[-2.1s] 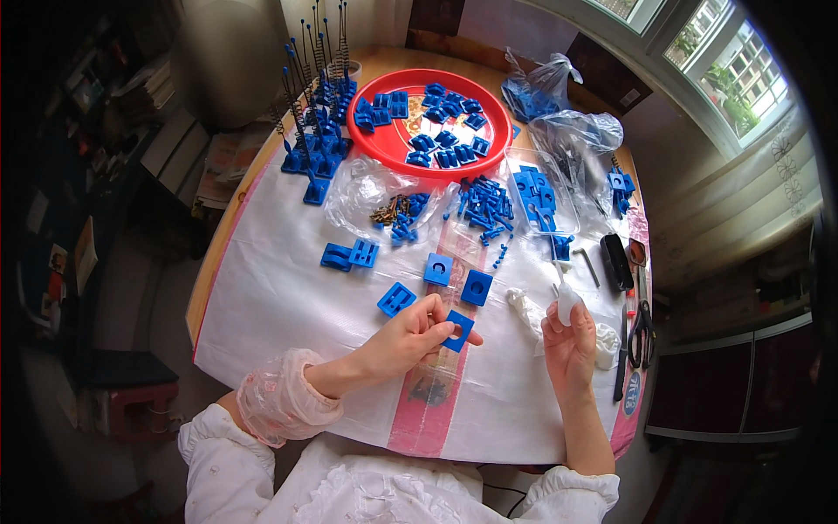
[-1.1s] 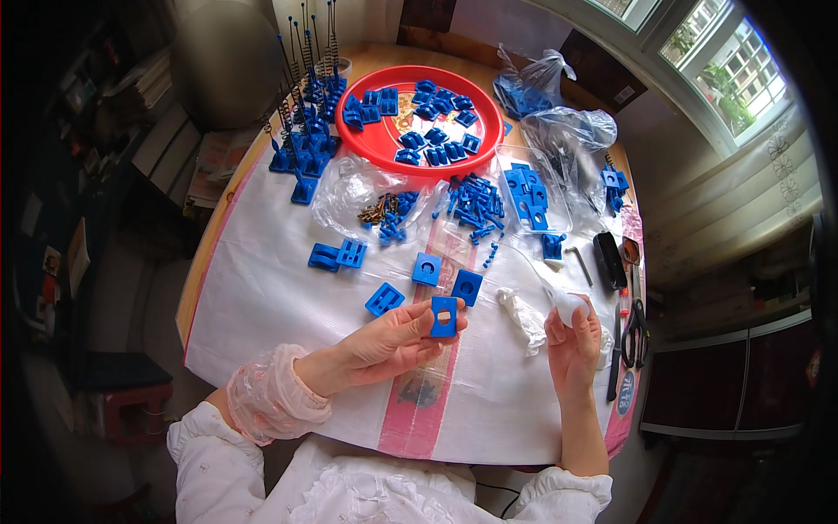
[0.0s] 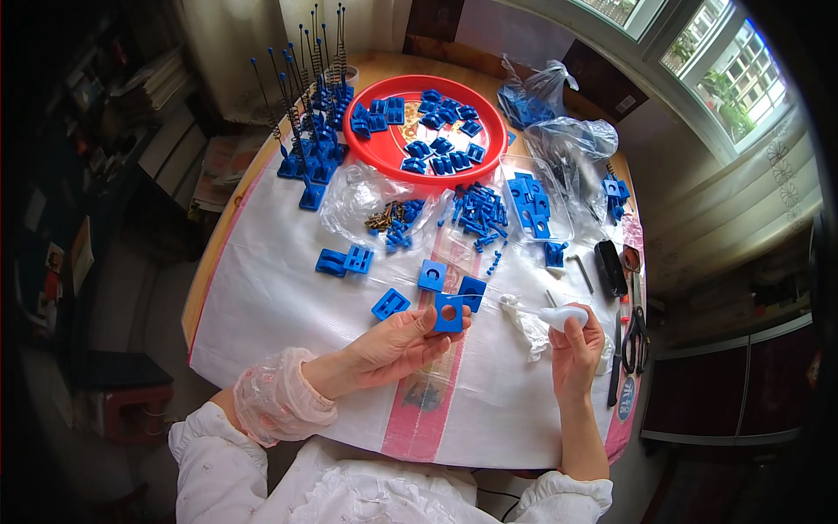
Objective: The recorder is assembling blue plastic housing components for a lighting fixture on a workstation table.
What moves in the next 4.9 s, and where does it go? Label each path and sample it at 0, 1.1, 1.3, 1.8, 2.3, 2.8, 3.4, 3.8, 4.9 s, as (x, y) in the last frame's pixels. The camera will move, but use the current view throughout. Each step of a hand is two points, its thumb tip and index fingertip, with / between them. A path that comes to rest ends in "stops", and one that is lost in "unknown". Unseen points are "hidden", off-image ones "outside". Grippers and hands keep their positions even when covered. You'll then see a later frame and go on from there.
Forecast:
right hand: (572, 317)/(567, 309) (566, 326)/(569, 318) (564, 328)/(569, 319) stops

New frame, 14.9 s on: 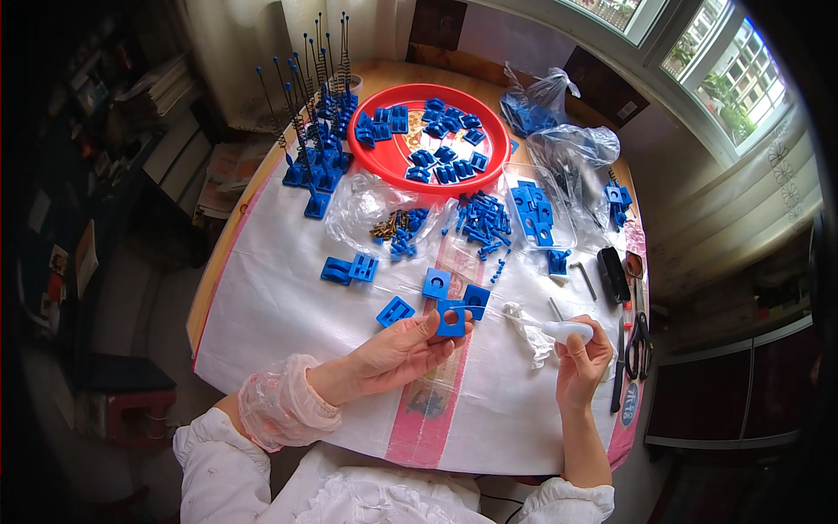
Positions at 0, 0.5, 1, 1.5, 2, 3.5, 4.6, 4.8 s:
blue square plastic housing with round hole: (450, 318) (439, 300) stops
left hand: (434, 311)/(465, 315) (419, 294)/(439, 307) (421, 295)/(431, 317) stops

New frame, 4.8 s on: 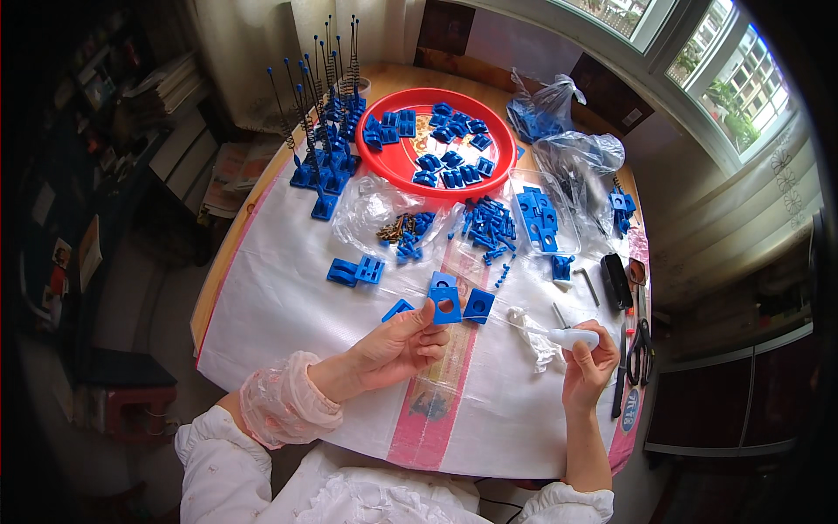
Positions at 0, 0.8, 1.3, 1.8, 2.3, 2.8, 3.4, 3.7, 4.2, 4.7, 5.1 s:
left hand: (429, 298)/(439, 316) (428, 300)/(441, 314) (430, 304)/(447, 310) (433, 305)/(449, 313) stops

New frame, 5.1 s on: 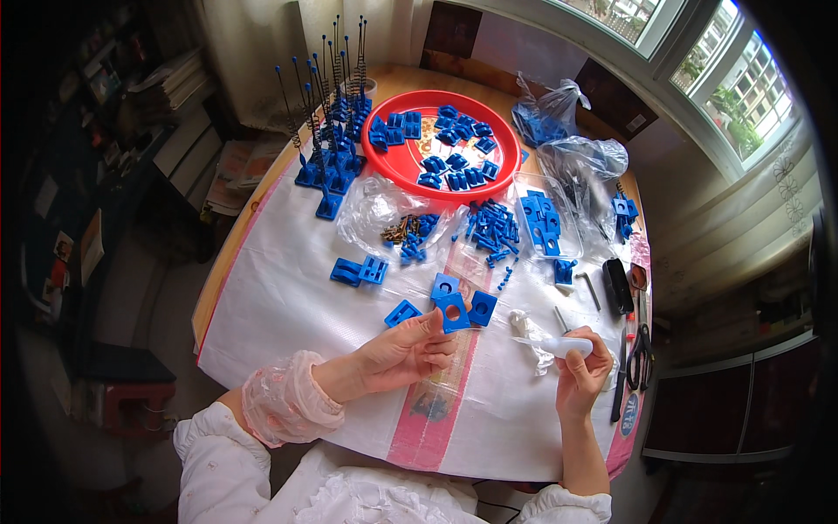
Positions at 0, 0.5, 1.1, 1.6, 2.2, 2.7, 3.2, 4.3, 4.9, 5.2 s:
blue square plastic housing with round hole: (453, 313) (453, 313) (452, 313) (454, 314) (454, 314) (452, 314) (464, 333) stops
left hand: (436, 308)/(458, 317) (437, 308)/(459, 316) (436, 307)/(451, 322) (435, 306)/(448, 326) (436, 307)/(449, 325) (435, 307)/(463, 317) (446, 324)/(474, 335) stops
right hand: (571, 350)/(570, 340) (572, 348)/(570, 341) (573, 347)/(571, 341) (569, 350)/(571, 341) (576, 347)/(572, 341) (588, 344)/(584, 338) (583, 344)/(581, 338) stops

